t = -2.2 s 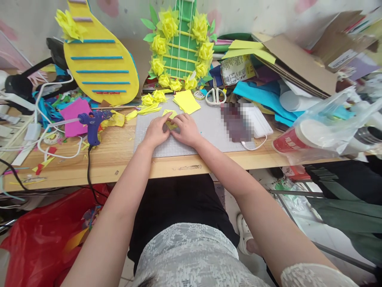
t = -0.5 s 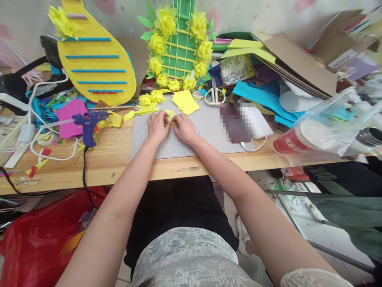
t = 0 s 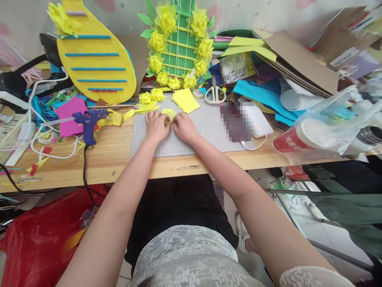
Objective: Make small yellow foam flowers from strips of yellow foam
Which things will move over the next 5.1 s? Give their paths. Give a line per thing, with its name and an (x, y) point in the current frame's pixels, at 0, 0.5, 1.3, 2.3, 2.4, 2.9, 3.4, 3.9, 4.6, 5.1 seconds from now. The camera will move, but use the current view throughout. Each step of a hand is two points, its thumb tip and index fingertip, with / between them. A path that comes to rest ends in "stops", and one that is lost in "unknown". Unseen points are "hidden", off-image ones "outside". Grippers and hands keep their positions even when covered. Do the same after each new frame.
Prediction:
left hand: (170, 122)/(170, 123) (166, 123)/(170, 123) (157, 124)/(164, 109) (163, 125)/(166, 109) (164, 125)/(166, 110) (165, 126)/(168, 116) (166, 122)/(163, 110) (166, 122)/(164, 111) (172, 122)/(173, 123) (164, 124)/(172, 123)
right hand: (175, 124)/(172, 123) (172, 123)/(171, 123) (174, 125)/(170, 123) (183, 121)/(175, 118) (184, 122)/(176, 118) (182, 125)/(176, 120) (179, 121)/(177, 115) (180, 120)/(177, 119) (177, 120)/(175, 120) (182, 121)/(176, 121)

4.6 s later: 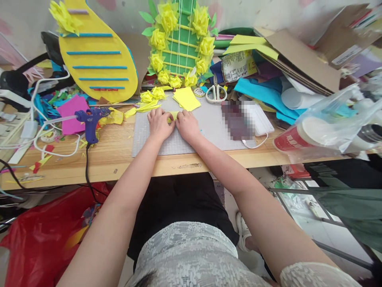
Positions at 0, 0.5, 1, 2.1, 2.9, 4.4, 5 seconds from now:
left hand: (173, 121)/(174, 121) (165, 123)/(173, 122) (160, 121)/(164, 113) (169, 115)/(174, 114) (165, 123)/(167, 116) (167, 121)/(164, 110) (167, 121)/(168, 120)
right hand: (178, 119)/(176, 119) (183, 119)/(177, 120) (186, 120)/(179, 116) (189, 115)/(191, 109) (183, 120)/(176, 116) (182, 119)/(180, 115) (182, 119)/(179, 118)

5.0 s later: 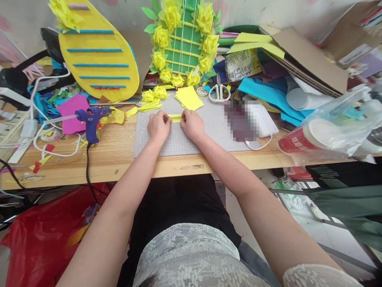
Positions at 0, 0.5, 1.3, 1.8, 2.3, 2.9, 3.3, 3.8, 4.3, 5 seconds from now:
left hand: (169, 120)/(169, 120) (171, 120)/(174, 121) (176, 121)/(175, 122) (168, 122)/(171, 120) (166, 122)/(168, 116) (173, 119)/(171, 117) (172, 120)/(172, 120) (169, 123)/(171, 123) (174, 123)/(175, 119) (179, 124)/(178, 121)
right hand: (184, 119)/(181, 118) (181, 119)/(180, 119) (187, 119)/(182, 117) (187, 120)/(183, 117) (185, 118)/(182, 113) (185, 120)/(181, 112) (183, 121)/(179, 116) (181, 122)/(179, 121) (183, 121)/(178, 115) (181, 115)/(183, 106)

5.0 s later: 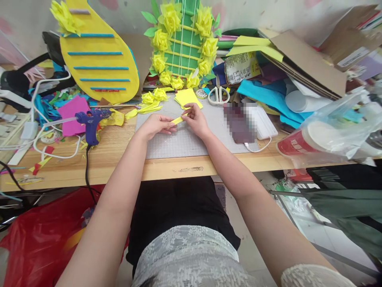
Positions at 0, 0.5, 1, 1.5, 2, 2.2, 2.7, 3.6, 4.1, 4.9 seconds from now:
yellow foam piece: (177, 120) (178, 121) (179, 120) (181, 118) (181, 119) (181, 119) (182, 117) (181, 117) (183, 115) (179, 110)
left hand: (179, 126)/(177, 123) (184, 128)/(179, 128) (187, 126)/(181, 127) (188, 120)/(183, 124) (188, 122)/(183, 125) (188, 123)/(183, 126) (188, 122)/(183, 125) (184, 114)/(179, 122) (180, 117)/(178, 125) (168, 109)/(167, 113)
right hand: (180, 117)/(182, 108) (180, 118)/(182, 107) (180, 116)/(183, 106) (177, 116)/(184, 108) (182, 110)/(189, 107) (183, 108)/(187, 108) (185, 104)/(187, 105) (181, 107)/(190, 106) (185, 105)/(195, 103) (187, 102)/(191, 105)

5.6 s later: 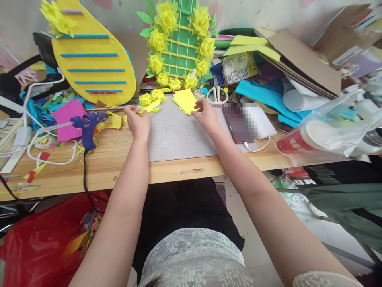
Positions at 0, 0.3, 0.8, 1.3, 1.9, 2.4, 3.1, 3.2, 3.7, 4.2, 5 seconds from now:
yellow foam piece: (185, 100) (185, 100) (186, 102) (175, 111) (177, 124) (178, 125) (178, 125) (178, 125) (179, 124) (182, 124) (172, 125)
left hand: (144, 112)/(136, 106) (141, 114)/(128, 101) (153, 113)/(144, 101) (161, 124)/(158, 104) (169, 125)/(164, 114) (167, 124)/(163, 114) (168, 123)/(170, 122) (169, 122)/(173, 123) (175, 125)/(173, 123) (176, 127)/(173, 123) (157, 127)/(162, 119)
right hand: (189, 110)/(193, 104) (186, 112)/(186, 107) (190, 111)/(190, 108) (187, 119)/(187, 120) (188, 125)/(188, 119) (187, 123)/(189, 115) (186, 122)/(186, 120) (186, 122)/(186, 121) (179, 124)/(186, 120) (193, 124)/(190, 121) (181, 124)/(177, 124)

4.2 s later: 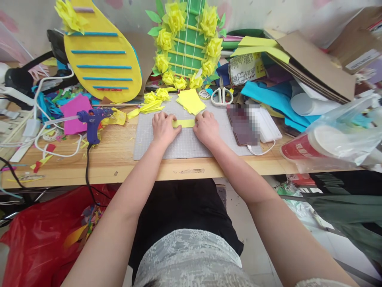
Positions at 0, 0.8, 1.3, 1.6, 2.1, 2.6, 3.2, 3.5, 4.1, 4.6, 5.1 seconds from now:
yellow foam piece: (185, 123) (175, 124) (176, 123) (176, 124) (178, 125) (179, 123) (179, 121) (178, 121) (177, 118) (177, 113) (178, 117)
left hand: (179, 126)/(176, 122) (160, 125)/(165, 117) (172, 126)/(169, 121) (172, 128)/(174, 123) (177, 117)/(177, 119) (180, 126)/(179, 123) (178, 121)/(175, 119) (173, 122)/(170, 111) (171, 126)/(172, 113) (173, 117)/(174, 112) (175, 127)/(176, 121)
right hand: (196, 123)/(193, 120) (184, 123)/(180, 123) (183, 126)/(180, 118) (184, 126)/(179, 119) (185, 122)/(181, 122) (187, 121)/(182, 121) (185, 123)/(179, 121) (187, 125)/(180, 126) (179, 133)/(175, 128) (187, 122)/(177, 116) (183, 126)/(180, 129)

